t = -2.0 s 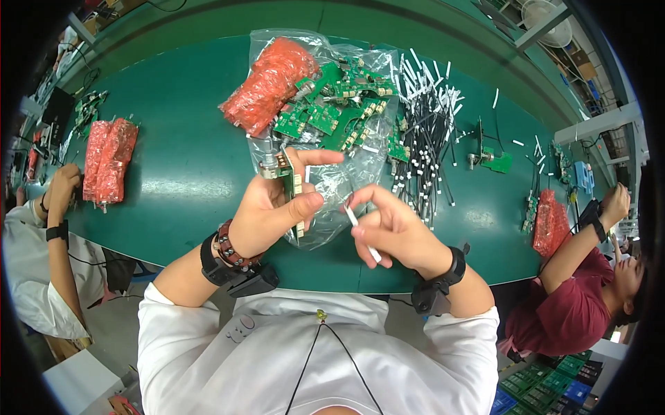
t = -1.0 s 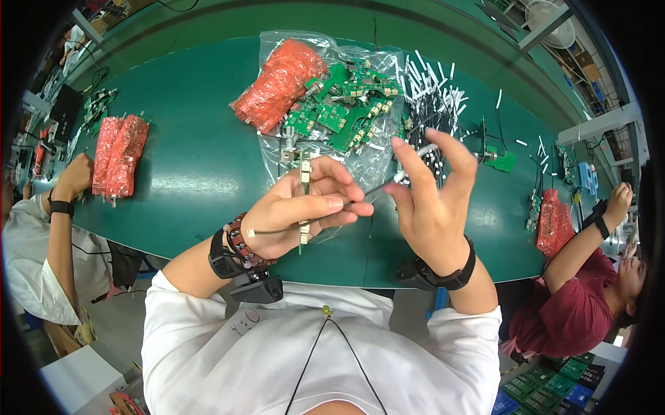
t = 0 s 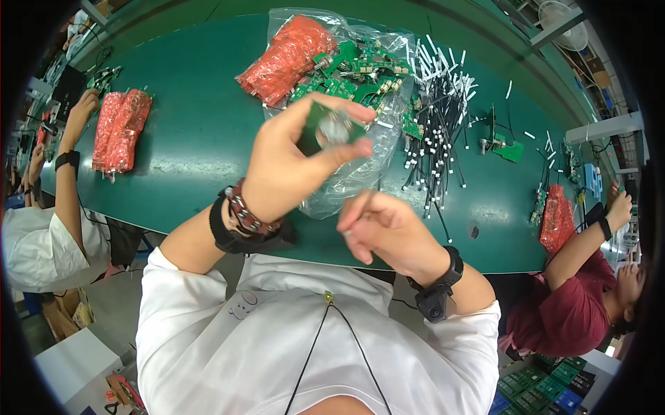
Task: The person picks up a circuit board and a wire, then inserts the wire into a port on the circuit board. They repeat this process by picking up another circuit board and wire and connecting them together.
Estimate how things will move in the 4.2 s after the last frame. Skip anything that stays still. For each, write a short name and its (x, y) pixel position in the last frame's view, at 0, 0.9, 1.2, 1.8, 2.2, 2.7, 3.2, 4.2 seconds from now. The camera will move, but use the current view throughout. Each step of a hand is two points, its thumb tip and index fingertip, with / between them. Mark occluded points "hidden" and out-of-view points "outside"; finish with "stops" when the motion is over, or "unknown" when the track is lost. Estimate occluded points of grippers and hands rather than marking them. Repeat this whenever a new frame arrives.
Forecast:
green circuit board with metal knob: (330, 130) (324, 161) (324, 150) (333, 165) (329, 167) (330, 186) (332, 197) (334, 224)
black wire with white LED strip: (407, 154) (473, 186) (463, 186) (481, 174) (454, 236) (451, 270) (436, 277) (412, 292)
left hand: (360, 148)/(360, 116) (323, 133)/(359, 144) (336, 140)/(362, 147) (344, 149)/(358, 151) (357, 199)/(355, 153) (366, 213)/(361, 164) (365, 218)/(363, 177) (362, 256)/(363, 214)
right hand: (356, 221)/(345, 220) (402, 181)/(402, 175) (400, 187)/(403, 179) (400, 183)/(404, 175) (380, 211)/(386, 209) (366, 214)/(373, 209) (371, 221)/(378, 210) (365, 223)/(381, 227)

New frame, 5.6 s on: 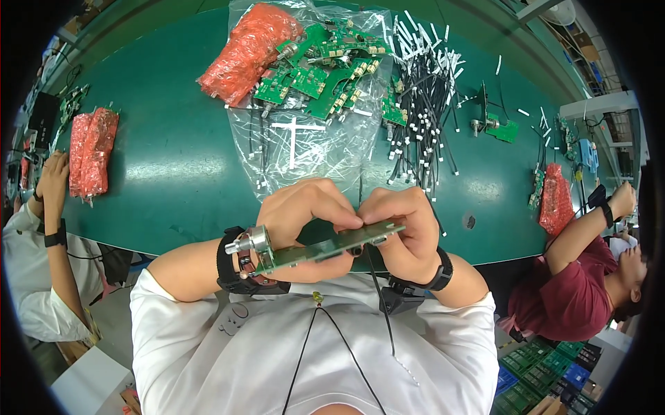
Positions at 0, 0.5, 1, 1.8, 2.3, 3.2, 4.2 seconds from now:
green circuit board with metal knob: (327, 247) (318, 230) (321, 232) (280, 142) (282, 144) stops
black wire with white LED strip: (387, 320) (397, 336) (394, 336) (265, 87) (234, 143) (207, 99) (225, 108)
pair of wired green circuit boards: (495, 126) (495, 126) (495, 126) (490, 110) (508, 100) (489, 102) (497, 95)
left hand: (358, 247)/(348, 222) (357, 253)/(337, 232) (352, 254)/(335, 232) (300, 162)/(305, 171) (296, 163)/(299, 175) stops
right hand: (365, 229)/(370, 216) (363, 243)/(368, 211) (368, 252)/(364, 203) (467, 110)/(482, 105) (509, 128)/(515, 122) (496, 114)/(500, 111) (505, 105)/(508, 104)

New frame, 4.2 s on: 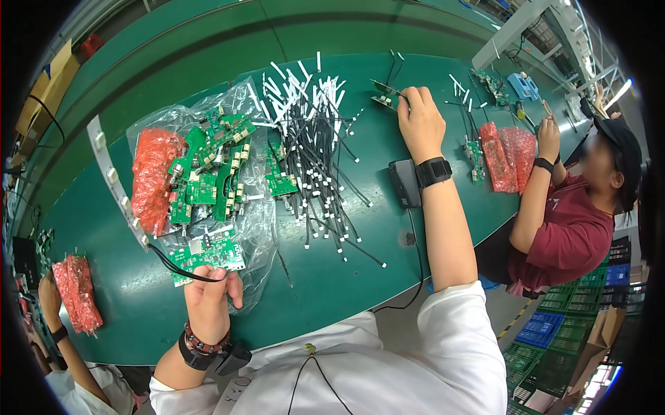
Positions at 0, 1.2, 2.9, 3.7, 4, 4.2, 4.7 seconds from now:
green circuit board with metal knob: (206, 254) (248, 216) (389, 107) stops
black wire with white LED strip: (149, 245) hidden (428, 91) stops
pair of wired green circuit boards: (388, 95) (400, 106) stops
green circuit board with metal knob: hidden hidden (186, 177) (176, 203) (180, 239) (193, 261) (194, 272)
black wire with white LED strip: hidden hidden hidden hidden (333, 129) (364, 78) (249, 218)
left hand: (220, 270)/(223, 277) (255, 290)/(267, 296) (181, 165)/(177, 154) (194, 246)/(187, 220) (203, 270)/(197, 231) (234, 294)/(229, 250) (227, 293)/(242, 267)
right hand: (404, 97)/(406, 95) (294, 193)/(297, 189) (439, 69)/(434, 71) (328, 122)/(320, 112) (326, 110)/(322, 102) (362, 70)/(362, 65) (271, 190)/(249, 191)

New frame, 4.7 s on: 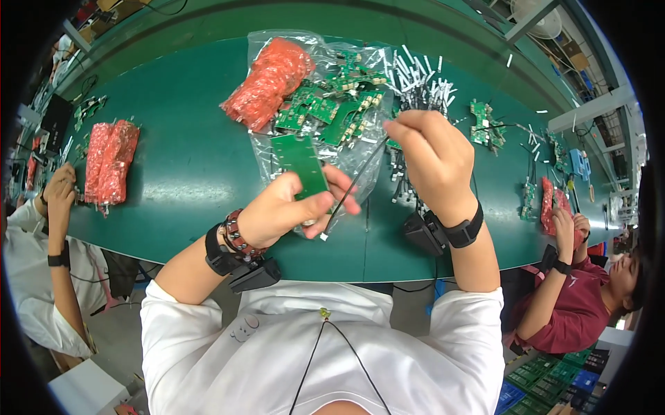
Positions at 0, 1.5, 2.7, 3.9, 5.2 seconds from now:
green circuit board with metal knob: (301, 171) (317, 166) (328, 189) (334, 208) (489, 131)
black wire with white LED strip: (379, 147) (440, 195) (432, 245) (393, 250) (502, 167)
left hand: (335, 200)/(347, 188) (311, 164)/(320, 167) (324, 194)/(335, 177) (328, 217)/(344, 187) (307, 151)/(308, 145)
right hand: (407, 135)/(395, 125) (357, 208)/(364, 196) (368, 195)/(364, 192) (365, 196)/(373, 175) (415, 125)/(425, 113)

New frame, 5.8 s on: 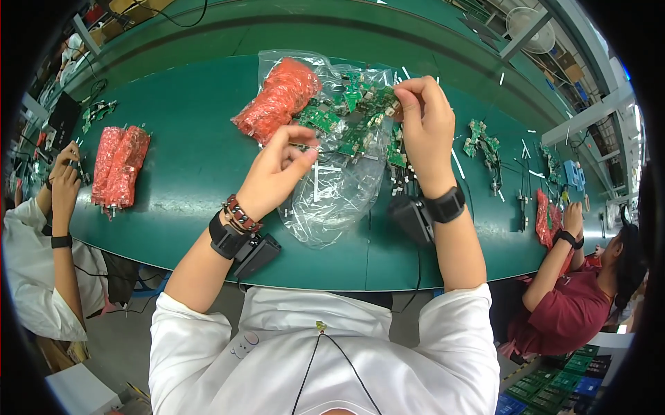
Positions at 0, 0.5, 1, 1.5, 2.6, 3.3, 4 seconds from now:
green circuit board with metal knob: (369, 122) (315, 193) (325, 209) (323, 213) (328, 199) (324, 185) (318, 181)
black wire with white LED strip: hidden hidden (434, 158) (439, 140) (410, 126) (318, 130) (379, 180)
left hand: (313, 153)/(310, 138) (308, 160)/(333, 174) (323, 165)/(340, 191) (326, 175)/(336, 197) (331, 196)/(333, 184) (336, 185)/(322, 173) (313, 173)/(321, 155)
right hand: (401, 91)/(399, 92) (447, 137)/(449, 126) (440, 152)/(438, 146) (446, 144)/(445, 139) (414, 141)/(412, 135) (333, 218)/(330, 205) (363, 189)/(364, 183)

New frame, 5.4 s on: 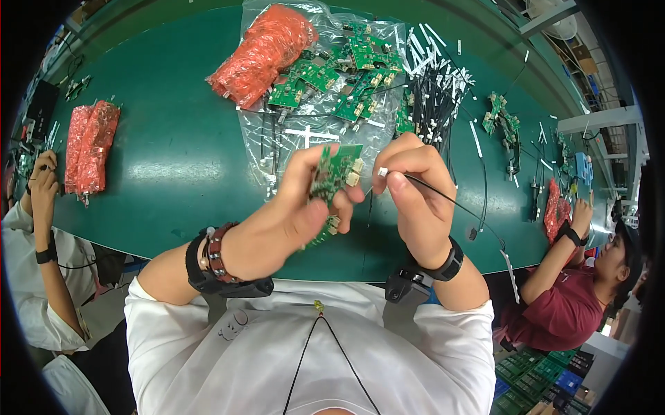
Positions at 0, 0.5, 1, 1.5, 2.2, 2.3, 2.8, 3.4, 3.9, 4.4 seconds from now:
green circuit board with metal knob: (332, 187) (340, 194) (346, 195) (342, 185) (355, 189) (352, 182) (354, 176) (504, 118) (512, 122) (512, 122)
black wire with white LED strip: (473, 215) (456, 228) (458, 226) (421, 243) (420, 246) (426, 239) (247, 132) hidden hidden hidden
left hand: (324, 209)/(341, 149) (350, 264)/(344, 174) (355, 266)/(353, 175) (314, 204)/(346, 166) (314, 203)/(348, 171) (316, 198)/(350, 166) (327, 181)/(329, 147) (338, 188)/(348, 175) (319, 147)/(325, 140) (308, 135)/(312, 125)
right hand: (391, 181)/(386, 176) (374, 183)/(370, 183) (369, 179)/(371, 178) (361, 174)/(363, 171) (361, 175)/(365, 171) (359, 176)/(364, 167) (324, 205)/(327, 185) (506, 106)/(512, 106) (362, 108)/(359, 97) (322, 92)/(316, 73)

